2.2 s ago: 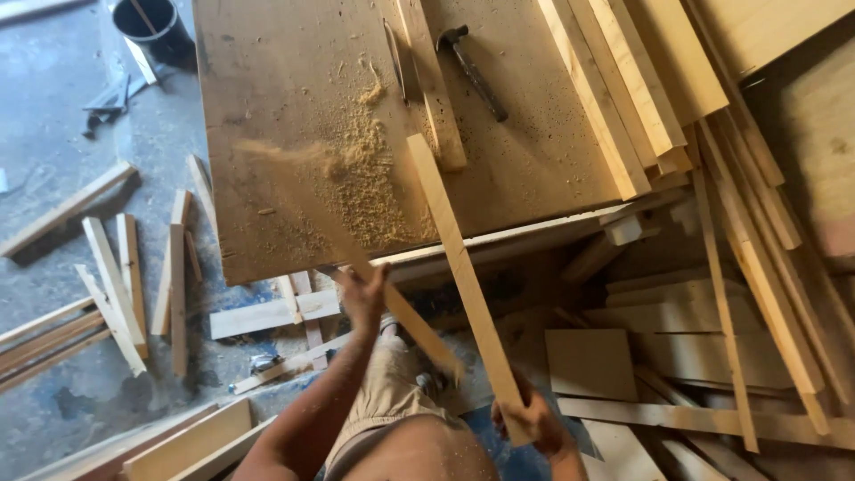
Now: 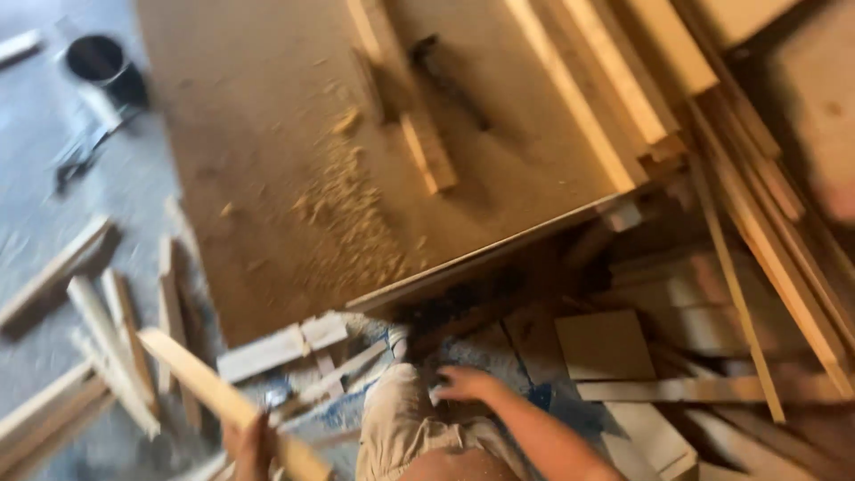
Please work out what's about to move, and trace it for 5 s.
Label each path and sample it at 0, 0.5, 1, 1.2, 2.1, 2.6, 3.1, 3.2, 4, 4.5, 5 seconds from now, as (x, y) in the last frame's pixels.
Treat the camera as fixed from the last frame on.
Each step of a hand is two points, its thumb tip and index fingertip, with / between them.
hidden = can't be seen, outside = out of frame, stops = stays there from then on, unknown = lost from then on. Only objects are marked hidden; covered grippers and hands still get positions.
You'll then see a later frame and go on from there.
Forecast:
square wooden batten: (238, 405) (206, 368) (190, 349) stops
thick pale wooden batten with a knot: (569, 80) (569, 80) (546, 124) (542, 187) (453, 294) (446, 255) (437, 240) (436, 235) (430, 219) (425, 213) (423, 201)
right hand: (432, 400)/(432, 378) (595, 202)/(627, 188) (577, 224)/(587, 217) (570, 297)/(549, 291) (505, 436)/(520, 397) (484, 385)/(502, 338) (477, 368)/(495, 324) (476, 366)/(494, 320) (467, 340)/(486, 296) (457, 331)/(476, 286) (463, 321)/(478, 275)

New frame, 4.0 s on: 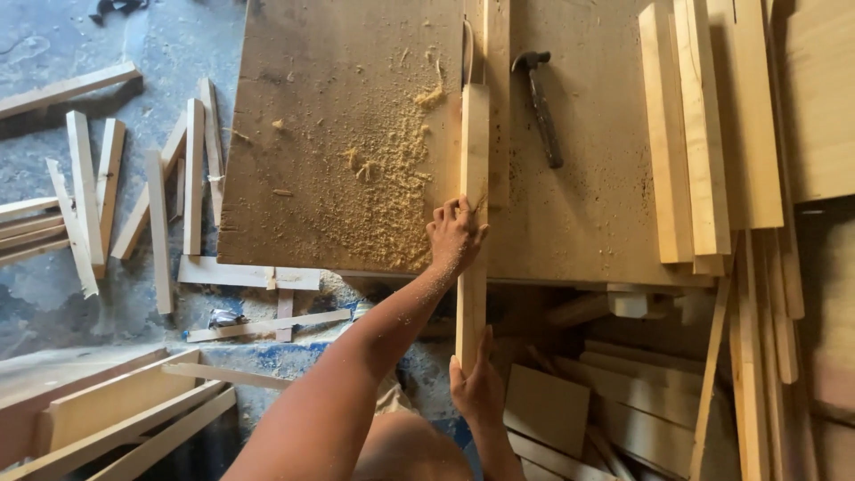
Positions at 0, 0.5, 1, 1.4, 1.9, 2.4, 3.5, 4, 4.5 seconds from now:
thick pale wooden batten with a knot: (473, 230) (470, 222) (475, 209) (477, 201) (475, 193) (479, 184) (478, 189) (474, 180) (478, 177)
right hand: (455, 360)/(490, 326) (452, 348)/(487, 314) (458, 340)/(493, 303) (454, 331)/(490, 298) (457, 316)/(491, 285) (461, 308)/(495, 277) (468, 299)/(498, 262) (468, 289)/(475, 261) (463, 285)/(480, 262)

